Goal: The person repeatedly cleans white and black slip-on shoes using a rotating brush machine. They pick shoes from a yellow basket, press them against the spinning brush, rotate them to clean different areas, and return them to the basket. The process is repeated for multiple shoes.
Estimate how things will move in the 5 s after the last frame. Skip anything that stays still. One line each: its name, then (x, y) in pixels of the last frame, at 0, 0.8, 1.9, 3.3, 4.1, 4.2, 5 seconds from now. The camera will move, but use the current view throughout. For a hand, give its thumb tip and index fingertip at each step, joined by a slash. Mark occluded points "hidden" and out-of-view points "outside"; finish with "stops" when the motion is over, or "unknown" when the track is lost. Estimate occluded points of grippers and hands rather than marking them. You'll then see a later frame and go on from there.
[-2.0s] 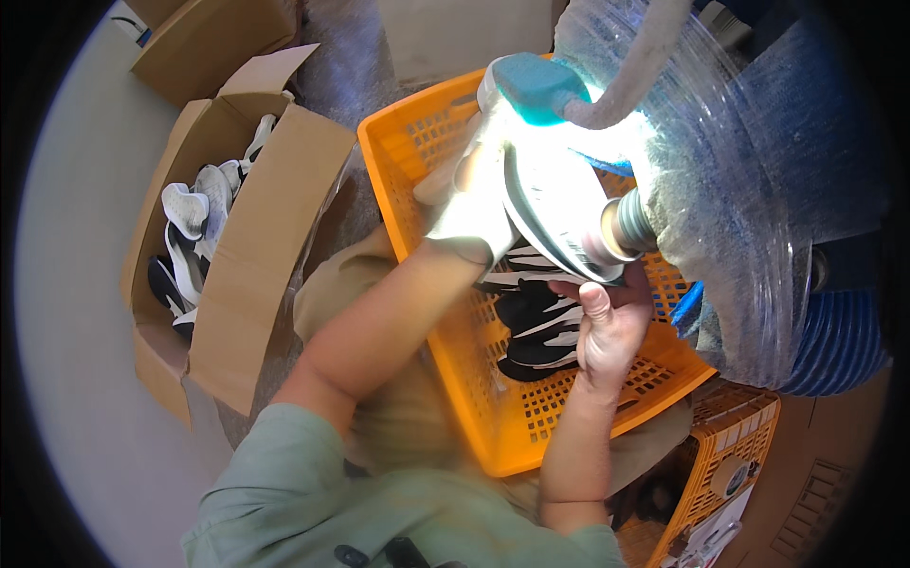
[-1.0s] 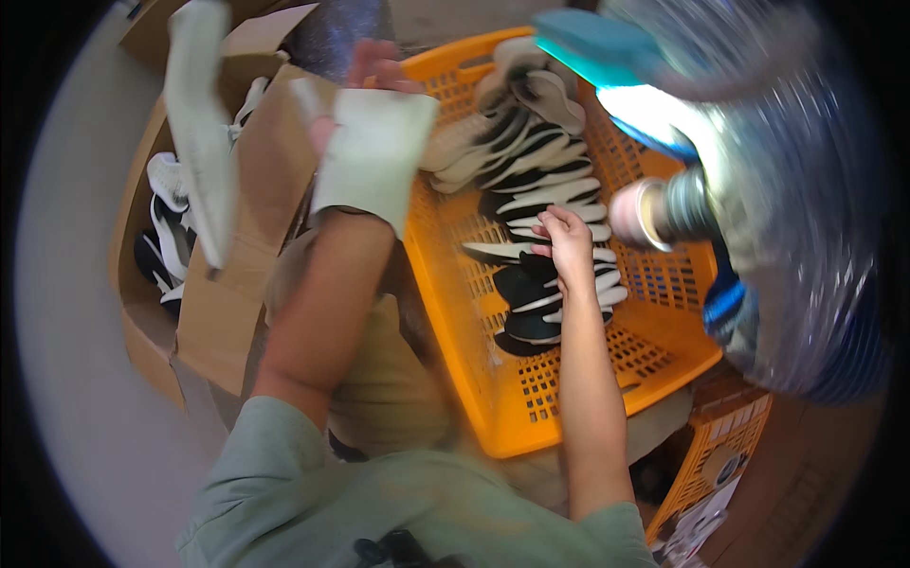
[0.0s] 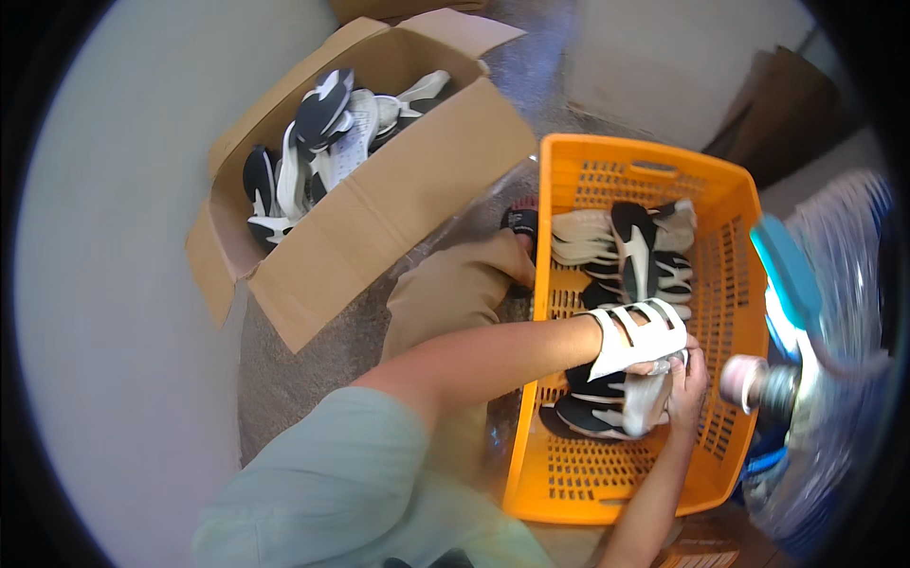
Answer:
white and black shoe sole: (647, 390) (700, 397) (696, 428) (671, 429) (658, 352) (669, 355) (656, 410)
left hand: (651, 368)/(684, 347) (718, 262)/(741, 296) (725, 333)/(746, 351) (709, 341)/(726, 359) (686, 332)/(699, 325) (704, 333)/(719, 325) (720, 355)/(740, 343)
right hand: (677, 358)/(683, 336) (707, 471)/(714, 451) (711, 436)/(731, 402) (699, 451)/(726, 431) (741, 354)/(746, 337) (744, 355)/(749, 339) (612, 506)/(661, 481)

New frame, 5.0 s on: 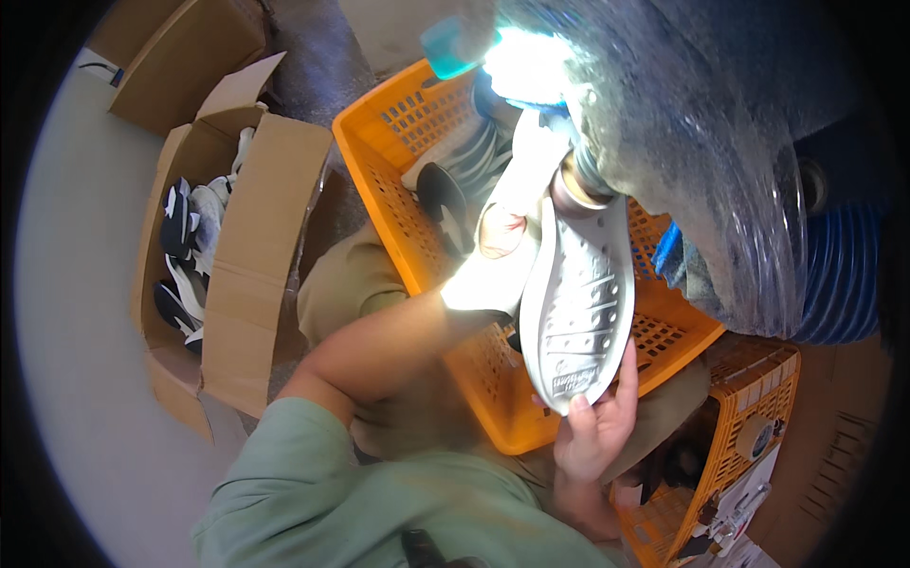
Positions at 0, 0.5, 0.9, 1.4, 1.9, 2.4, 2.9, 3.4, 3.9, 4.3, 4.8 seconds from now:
white and black shoe sole: (579, 277) (579, 193) (532, 151) (527, 207) (594, 289) (320, 157) (178, 222) stops
white and black shoe sole: (444, 206) (444, 206) (444, 206) (444, 206) (444, 206) (444, 206) (508, 250) (566, 293) (611, 251) (545, 225) (620, 254)
left hand: (554, 179)/(581, 153) (542, 126)/(550, 104) (511, 115)/(518, 96) (473, 140)/(510, 135) (489, 131)/(562, 133) (324, 113)/(351, 85) (453, 104)/(487, 101) (548, 199)/(554, 187) (500, 121)/(565, 136) (455, 103)/(508, 106) (522, 138)/(608, 157)
right hand: (579, 398)/(628, 342) (627, 258)/(625, 210) (586, 232)/(584, 194) (535, 323)/(584, 259) (635, 435)/(650, 359) (501, 216)/(500, 206) (458, 231)/(467, 211) (575, 322)/(588, 282) (678, 324)/(679, 295) (631, 288)/(625, 246) (637, 240)/(622, 194)

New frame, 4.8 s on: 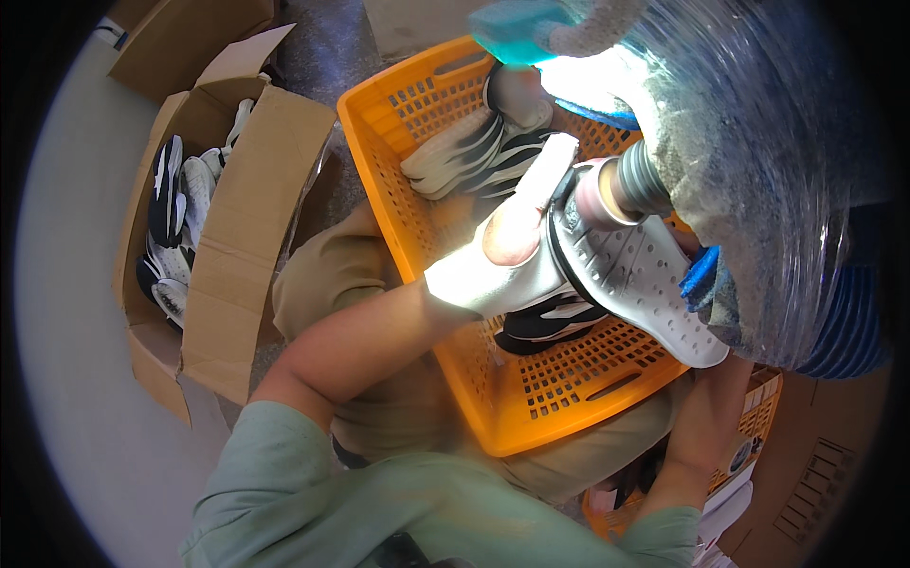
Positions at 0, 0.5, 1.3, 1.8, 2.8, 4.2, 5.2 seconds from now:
white and black shoe sole: (633, 270) (630, 277) (647, 292) (632, 297) (557, 251) (596, 225) (529, 177)
left hand: (551, 140)/(631, 171) (562, 154)/(628, 179) (560, 148)/(647, 185) (577, 169)/(626, 191) (502, 176)/(530, 178) (570, 143)/(590, 125) (485, 116)/(530, 124)

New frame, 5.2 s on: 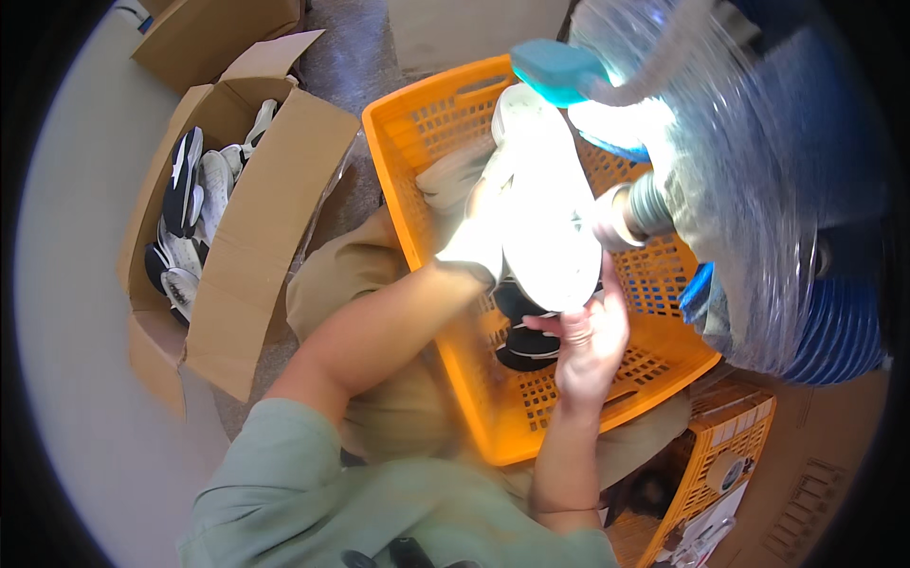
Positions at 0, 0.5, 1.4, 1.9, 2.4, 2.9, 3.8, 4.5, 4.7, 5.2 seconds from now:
white and black shoe sole: (546, 199) (601, 316) (207, 232) (232, 171) stops
white and black shoe sole: hidden hidden (531, 298) (539, 338) (595, 287) (556, 241) (628, 310) (643, 310) (637, 319) (617, 314)
left hand: (510, 139)/(549, 149) (533, 163)/(601, 179) (402, 108)/(436, 97) (573, 261)/(574, 237) (543, 137)/(582, 160) (485, 93)/(545, 107) (579, 167)/(639, 200) (568, 167)/(669, 217) (587, 196)/(661, 202) (566, 198)/(623, 208)
right hand: (563, 298)/(597, 249) (625, 455)/(642, 389) (542, 276)/(541, 270) (562, 310)/(576, 274) (650, 347)/(647, 319) (627, 305)/(619, 275) (657, 250)/(647, 213) (692, 266)/(686, 224) (683, 295)/(681, 255) (664, 309)/(664, 271)

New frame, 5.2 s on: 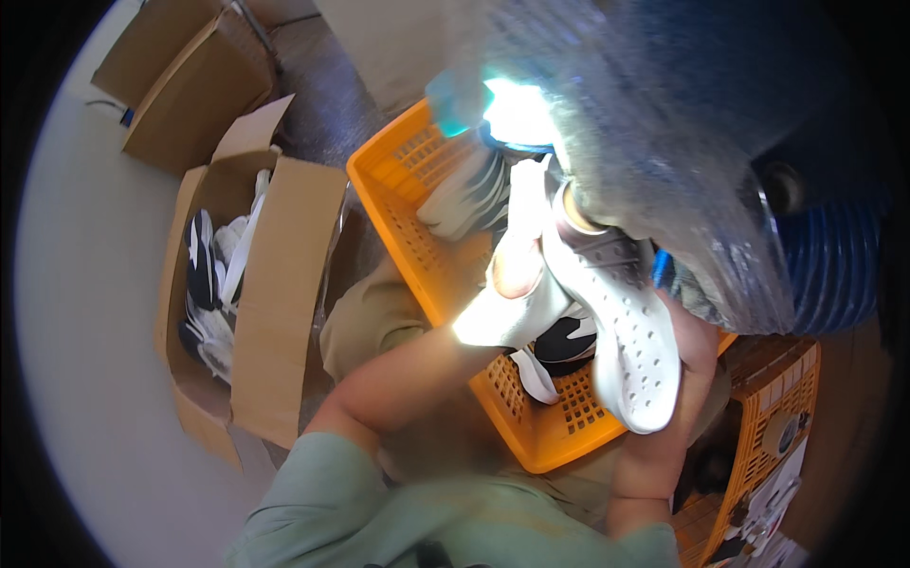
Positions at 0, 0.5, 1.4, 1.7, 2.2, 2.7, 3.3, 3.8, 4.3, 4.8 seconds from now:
white and black shoe sole: (614, 301) (591, 294) (542, 313) (549, 297) (538, 207) (498, 177) (540, 247) (531, 193) (486, 213) (507, 283)
left hand: (526, 203)/(593, 196) (512, 219)/(538, 210) (530, 201)/(567, 176) (551, 236)/(575, 199) (538, 145)/(538, 127) (470, 126)/(491, 120) (521, 170)/(544, 153) (498, 140)/(515, 130) (427, 149)/(481, 134) (429, 164)/(488, 155)
right hand: (666, 284)/(661, 245) (645, 205)/(643, 174) (665, 378)/(691, 335) (615, 408)/(644, 346) (630, 273)/(627, 229) (586, 250)/(591, 215) (611, 330)/(636, 268) (603, 278)/(617, 227) (563, 313)/(584, 256) (628, 375)/(631, 317)

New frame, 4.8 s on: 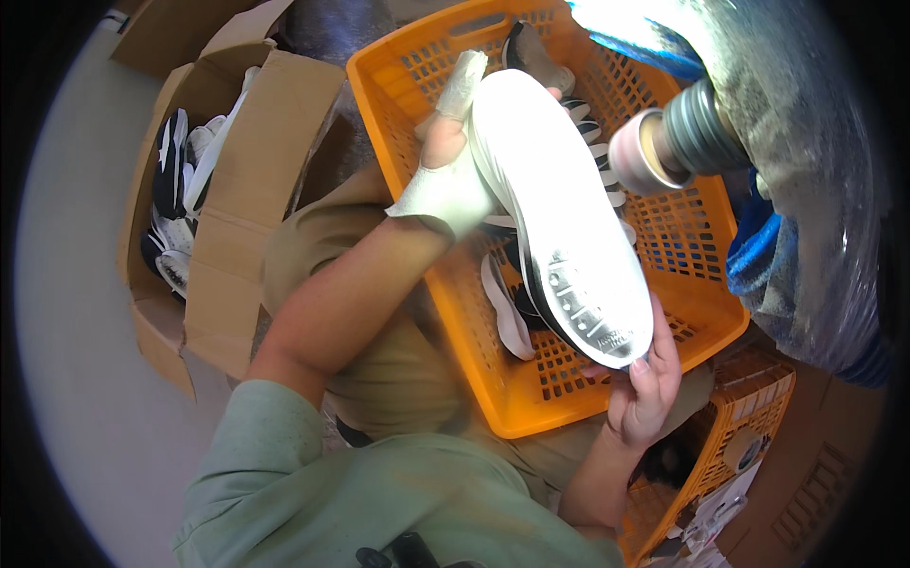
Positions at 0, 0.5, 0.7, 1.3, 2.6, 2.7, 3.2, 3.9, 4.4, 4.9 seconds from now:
white and black shoe sole: (559, 220) (453, 101) (494, 90) (479, 73) (222, 81) stops
white and black shoe sole: (506, 307) (506, 307) (506, 307) (506, 307) (553, 284) (554, 243) (644, 233) (661, 243) (657, 256) (677, 259)
left hand: (456, 63)/(529, 71) (417, 41)/(464, 18) (554, 160)/(542, 54) (448, 89)/(463, 32) (567, 178)/(576, 171) (548, 139)/(563, 139) (560, 56)/(631, 84) (592, 92)/(657, 124) (603, 97)/(671, 132) (583, 92)/(703, 158)
right hand: (637, 356)/(645, 292) (608, 265)/(595, 222) (664, 300)/(652, 264) (648, 263)/(627, 229) (550, 294)/(558, 272) (563, 299)/(585, 261) (695, 304)/(698, 273) (673, 205)/(672, 157) (677, 234)/(681, 183) (710, 243)/(713, 188)

